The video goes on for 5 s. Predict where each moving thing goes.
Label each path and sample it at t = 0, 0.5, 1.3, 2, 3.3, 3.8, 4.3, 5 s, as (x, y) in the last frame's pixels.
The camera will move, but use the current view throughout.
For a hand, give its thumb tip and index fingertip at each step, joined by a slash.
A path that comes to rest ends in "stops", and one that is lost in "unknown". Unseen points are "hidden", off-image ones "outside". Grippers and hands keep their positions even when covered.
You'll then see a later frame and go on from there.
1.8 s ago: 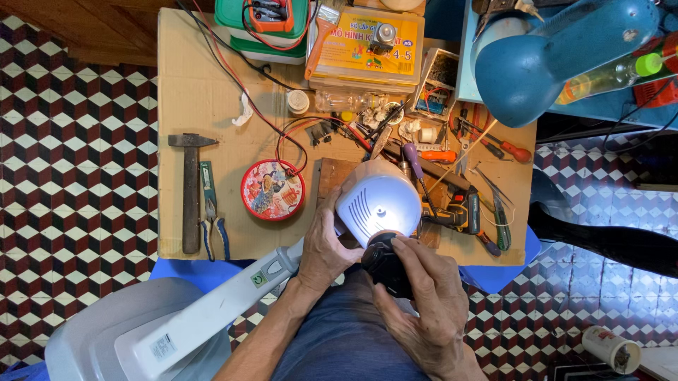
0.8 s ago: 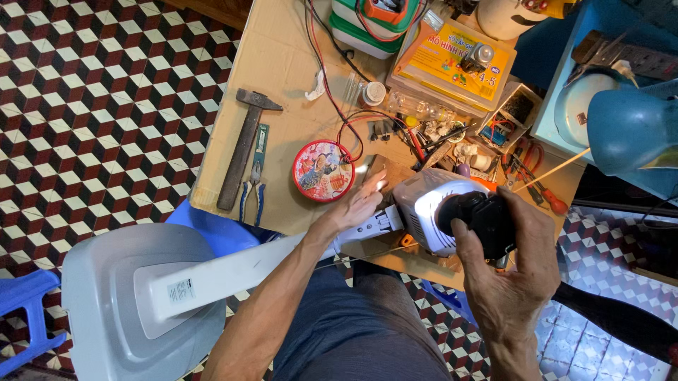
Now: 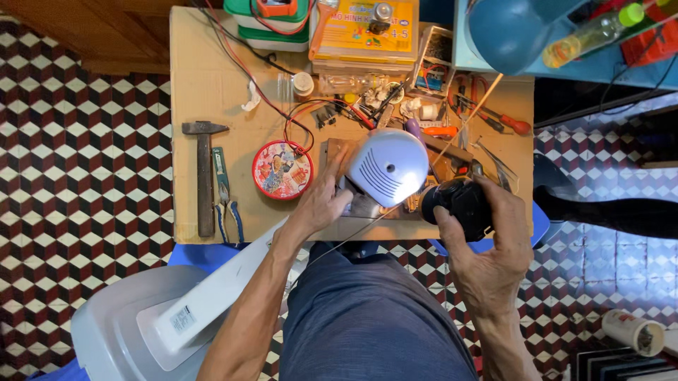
grey and white stand fan body: (248, 269) (271, 267) (274, 271) (261, 267) (254, 249) (255, 245) stops
black headlamp flashlight: (460, 207) (489, 222) (489, 227) (473, 207) (398, 204) (399, 203) stops
left hand: (348, 195)/(340, 149) (387, 199)/(344, 145) (381, 199)/(345, 140) (385, 207)/(341, 144) stops
right hand: (442, 212)/(476, 181) (469, 224)/(506, 197) (470, 231)/(504, 202) (449, 217)/(498, 176) (379, 223)/(413, 175) (382, 222)/(414, 177) stops

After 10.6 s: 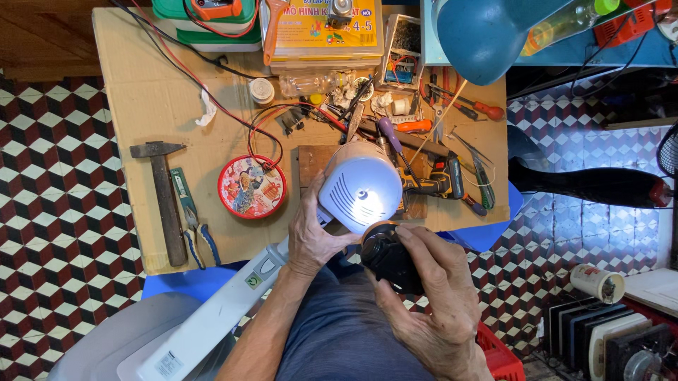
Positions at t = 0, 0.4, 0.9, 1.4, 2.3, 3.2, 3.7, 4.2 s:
black headlamp flashlight: (391, 257) (391, 256) (392, 255) (393, 256) (396, 256) (396, 257) (396, 257) (424, 253)
right hand: (375, 276)/(404, 232) (373, 274)/(404, 229) (376, 273)/(406, 228) (376, 271)/(409, 226) (378, 272)/(414, 229) (379, 273)/(415, 230) (378, 274)/(413, 231) (409, 266)/(449, 225)

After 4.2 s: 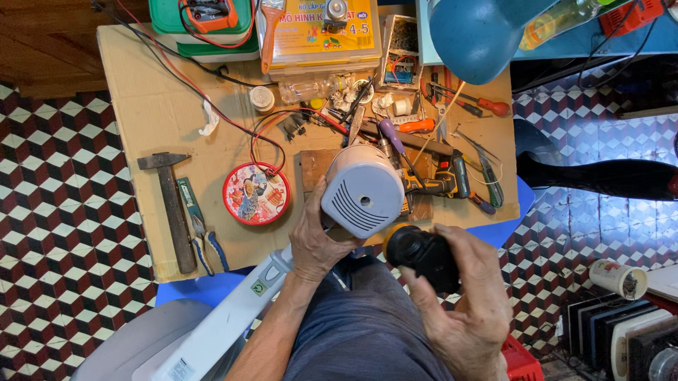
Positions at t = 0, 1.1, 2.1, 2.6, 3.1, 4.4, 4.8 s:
grey and white stand fan body: (244, 304) (267, 275) (227, 317) (217, 324) (220, 316) (230, 319) (229, 320)
black headlamp flashlight: (423, 257) (495, 134) (488, 137) stops
left hand: (374, 234)/(321, 181) (375, 239)/(323, 180) (365, 237)/(327, 194) (341, 219)/(317, 189) (343, 218)/(320, 182) (372, 239)/(317, 184) (373, 239)/(316, 185)
right hand: (407, 270)/(445, 228) (491, 132)/(506, 127) (242, 194)/(240, 184) (264, 178)/(266, 175) (263, 177)/(262, 173) (367, 212)/(370, 197) (373, 220)/(376, 200)

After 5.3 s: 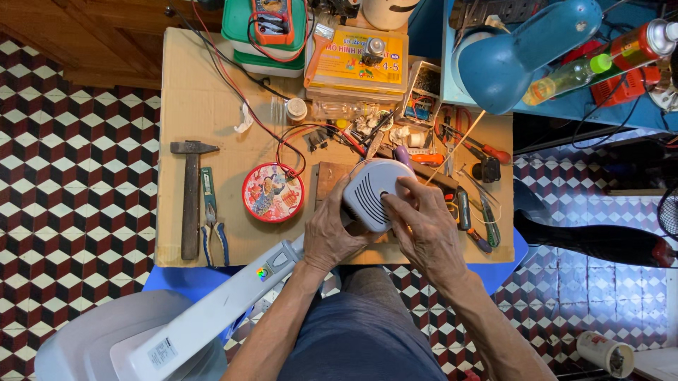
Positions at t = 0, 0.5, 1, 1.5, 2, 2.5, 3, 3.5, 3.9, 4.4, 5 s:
grey and white stand fan body: (243, 289) (242, 289) (242, 288) (242, 288) (241, 288) (242, 287) (241, 286) (264, 272) (282, 263) (262, 274) (245, 288)
purple-handled screwdriver: (403, 157) (403, 157) (403, 157) (403, 157) (403, 157) (403, 157) (403, 157) (403, 157) (403, 157) (414, 169) (507, 202)
right hand: (386, 216)/(387, 196) (389, 215)/(385, 192) (393, 214)/(393, 188) (393, 220)/(384, 196) (390, 215)/(387, 194) (382, 205)/(383, 192) (395, 190)/(401, 183) (462, 219)/(454, 218) (458, 198)/(456, 200) (420, 188)/(420, 185) (426, 204)/(438, 191)

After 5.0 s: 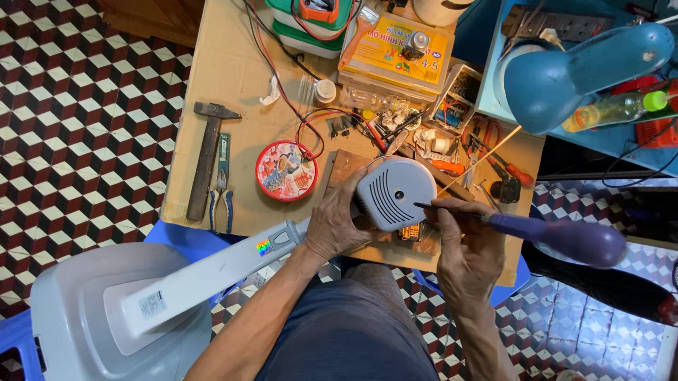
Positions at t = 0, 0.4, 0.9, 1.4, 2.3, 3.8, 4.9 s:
purple-handled screwdriver: (530, 230) (474, 230) (462, 252) (459, 249) (469, 231) (443, 210) (445, 198)
right hand: (442, 214)/(457, 204) (425, 213)/(431, 202) (412, 216)/(419, 207) (413, 214)/(420, 205) (415, 205)/(425, 199) (403, 203)/(414, 187) (402, 197)/(416, 191)

